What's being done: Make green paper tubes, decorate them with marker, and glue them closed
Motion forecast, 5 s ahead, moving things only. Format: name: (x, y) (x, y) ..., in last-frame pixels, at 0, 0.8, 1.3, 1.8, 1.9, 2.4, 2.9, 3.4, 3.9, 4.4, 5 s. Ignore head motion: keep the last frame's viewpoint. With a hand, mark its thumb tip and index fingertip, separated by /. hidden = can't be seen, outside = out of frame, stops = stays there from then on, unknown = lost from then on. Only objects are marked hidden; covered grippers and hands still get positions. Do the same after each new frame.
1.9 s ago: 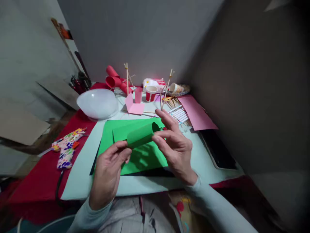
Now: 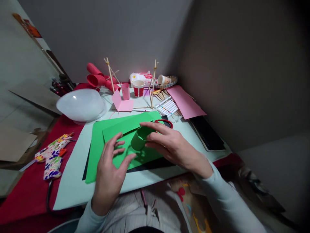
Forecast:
rolled green paper tube: (140, 138) (136, 145) (137, 145) (136, 145) (135, 145) (136, 146) (138, 141) (132, 132) (131, 135) (132, 145) (142, 149)
left hand: (134, 150)/(122, 134) (135, 152)/(131, 136) (135, 153)/(131, 138) (137, 154)/(132, 139) (136, 154)/(131, 139) (136, 153)/(131, 139) (132, 152)/(124, 137) (124, 149)/(120, 148) (120, 141)/(118, 149) (124, 148)/(122, 154) (124, 158)/(135, 162)
right hand: (147, 144)/(146, 147) (141, 151)/(138, 136) (141, 153)/(138, 135) (140, 153)/(138, 136) (140, 153)/(136, 138) (140, 152)/(136, 147) (142, 149)/(147, 150) (139, 134)/(142, 138) (140, 140)/(144, 146) (139, 150)/(144, 157) (148, 158)/(154, 131)

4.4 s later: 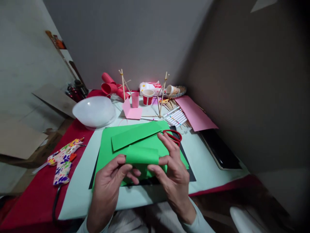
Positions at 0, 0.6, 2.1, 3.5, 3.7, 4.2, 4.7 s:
rolled green paper tube: (142, 157) (153, 163) (136, 145) (133, 143) (130, 143) (130, 146) (132, 160)
left hand: (135, 160)/(132, 166) (135, 171)/(146, 177) (132, 149)/(124, 140) (127, 159)/(124, 151) (128, 154)/(129, 154) (119, 155)/(118, 148) (119, 146)/(119, 148)
right hand: (149, 163)/(154, 171) (159, 174)/(166, 144) (143, 146)/(135, 136) (146, 140)/(149, 143) (144, 146)/(147, 143) (139, 153)/(136, 134) (140, 171)/(132, 136)

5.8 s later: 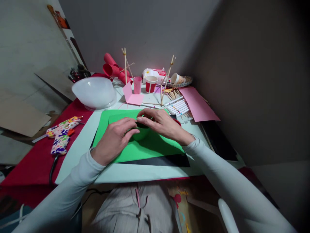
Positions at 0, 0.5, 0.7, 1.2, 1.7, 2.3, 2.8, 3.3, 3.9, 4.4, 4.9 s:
rolled green paper tube: (141, 129) (141, 128) (140, 128) (140, 128) (144, 131) (143, 130) (127, 129) (118, 132) (131, 139) (134, 144) (134, 140)
left hand: (139, 129)/(140, 131) (139, 133)/(139, 132) (137, 133)/(139, 132) (136, 134)/(141, 131) (137, 139)/(145, 116) (134, 145)/(132, 120) (125, 137)/(127, 133) (125, 142)/(123, 139) unknown
right hand: (137, 121)/(137, 121) (139, 139)/(137, 120) (139, 139)/(137, 120) (137, 141)/(138, 113) (135, 139)/(138, 107) (137, 136)/(137, 110) (137, 119)/(127, 86) (145, 124)/(137, 121) (139, 123)/(139, 124) (151, 124)/(140, 125) (152, 153)/(142, 147)

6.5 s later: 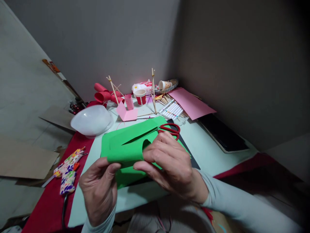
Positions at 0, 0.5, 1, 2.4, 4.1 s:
rolled green paper tube: (127, 154) (133, 151) (141, 146) (135, 152) hidden
left hand: (119, 161)/(113, 161) (123, 159)/(118, 160) (129, 157)/(129, 160) (124, 156)/(123, 163) unknown
right hand: (133, 164)/(143, 167) (144, 156)/(145, 164) (154, 141)/(155, 152) (146, 155)/(148, 171) (107, 152)/(106, 153)

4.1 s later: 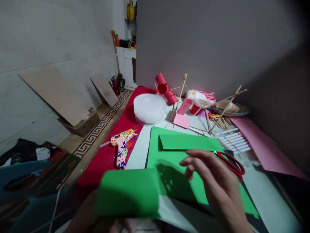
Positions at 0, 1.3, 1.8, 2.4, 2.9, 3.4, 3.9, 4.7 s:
rolled green paper tube: hidden hidden hidden (143, 147) (160, 164) (172, 173) (194, 169) (227, 163)
floral hot glue gun: (122, 144) (167, 123) (185, 146) (172, 126) (143, 115) (147, 123) (165, 126) (165, 126)
right hand: (191, 161)/(182, 158) (158, 144)/(157, 137) (194, 223)/(170, 152) (180, 181)/(184, 155) (194, 174)/(196, 178) (197, 183)/(198, 197) (197, 184)/(189, 192) (193, 175)/(185, 182)

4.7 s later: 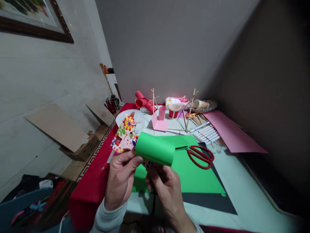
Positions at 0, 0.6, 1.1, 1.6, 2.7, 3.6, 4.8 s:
rolled green paper tube: (155, 150) (158, 154) (151, 196) (174, 205) (164, 185) (132, 162) (124, 149)
floral hot glue gun: (125, 135) (142, 126) (168, 115) (175, 122) (175, 122) (166, 127) (162, 132)
left hand: (145, 157)/(141, 153) (149, 162)/(144, 159) (138, 186)/(135, 181) (162, 190)/(159, 188) (155, 175)/(152, 174) (125, 160)/(121, 159) (115, 146)/(112, 147)
right hand: (148, 165)/(146, 173) (142, 158)/(139, 157) (155, 135)/(162, 140) (182, 136)/(166, 138) (168, 143)/(163, 136) (163, 152)/(156, 146) (161, 157)/(156, 159)

